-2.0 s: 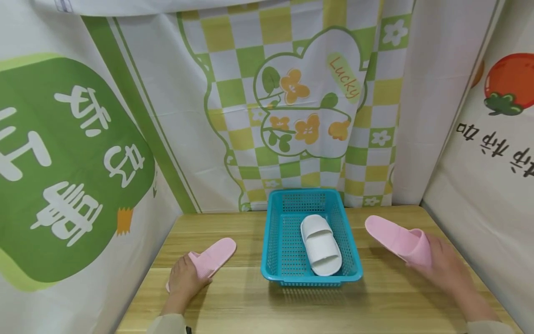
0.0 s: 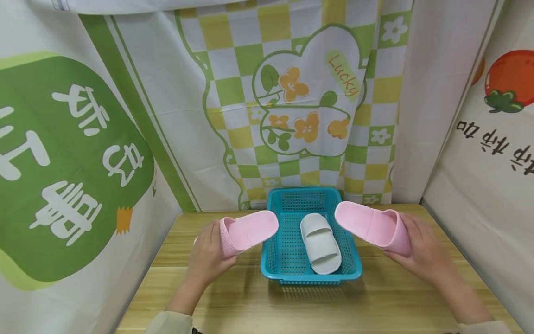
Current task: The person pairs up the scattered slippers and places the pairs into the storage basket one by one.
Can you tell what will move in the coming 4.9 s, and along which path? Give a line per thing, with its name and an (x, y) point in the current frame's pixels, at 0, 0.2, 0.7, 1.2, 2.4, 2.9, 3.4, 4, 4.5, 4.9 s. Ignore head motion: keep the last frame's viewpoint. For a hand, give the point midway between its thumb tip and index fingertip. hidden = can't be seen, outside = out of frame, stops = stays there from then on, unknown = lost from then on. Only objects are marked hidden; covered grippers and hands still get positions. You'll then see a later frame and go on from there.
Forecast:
pink slipper: (237, 235) (242, 235) (256, 236) (266, 238) (277, 240) (279, 243) (280, 243) (283, 244) (286, 245) (288, 246)
pink slipper: (379, 228) (375, 228) (364, 229) (357, 230) (344, 237) (338, 241) (336, 241) (332, 243) (327, 245) (324, 246)
left hand: (221, 236) (226, 236) (239, 237) (249, 238) (261, 240) (264, 241) (268, 241) (273, 242) (277, 244) (279, 245)
right hand: (382, 231) (378, 231) (367, 232) (359, 232) (343, 238) (338, 243) (336, 244) (332, 245) (327, 247) (322, 248)

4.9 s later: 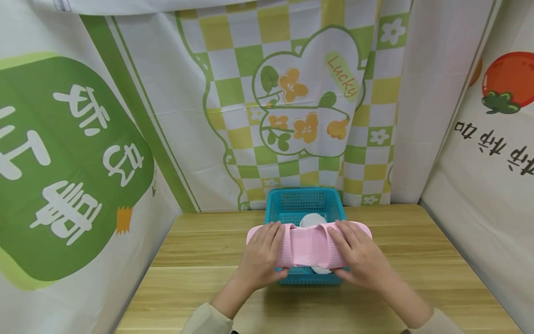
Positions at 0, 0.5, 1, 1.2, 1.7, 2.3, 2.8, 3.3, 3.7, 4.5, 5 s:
pink slipper: (324, 246) (319, 247) (314, 248) (314, 248) (311, 251) (312, 250) (311, 253) stops
right hand: (322, 248) (315, 248) (309, 249) (308, 250) (305, 251) (305, 253) (309, 259) (311, 265) stops

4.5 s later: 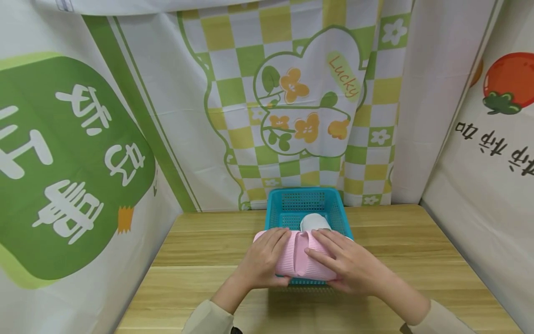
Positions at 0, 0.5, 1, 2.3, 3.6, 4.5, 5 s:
pink slipper: (292, 253) (292, 253) (291, 253) (289, 244) (293, 217) (297, 213) (297, 212)
pink slipper: (310, 257) (311, 257) (310, 257) (308, 250) (308, 230) (308, 228) (305, 228)
right hand: (309, 265) (309, 264) (308, 264) (306, 259) (306, 236) (302, 227) (298, 224)

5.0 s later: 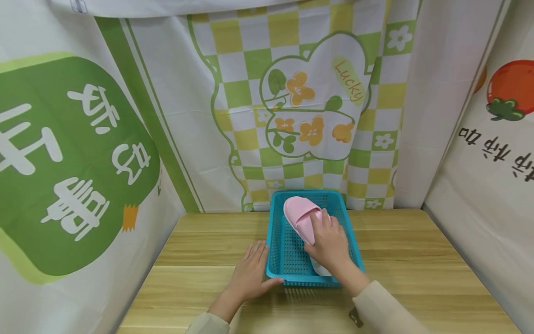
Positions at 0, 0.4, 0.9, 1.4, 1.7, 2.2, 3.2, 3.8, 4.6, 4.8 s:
pink slipper: (301, 213) (299, 213) (297, 213) (295, 216) (292, 218) stops
pink slipper: (309, 229) (305, 228) (300, 228) (297, 230) (295, 232) (295, 235) (295, 240) stops
right hand: (302, 226) (297, 224) (293, 223) (288, 226) (285, 228) (281, 229) (279, 231) (278, 234) stops

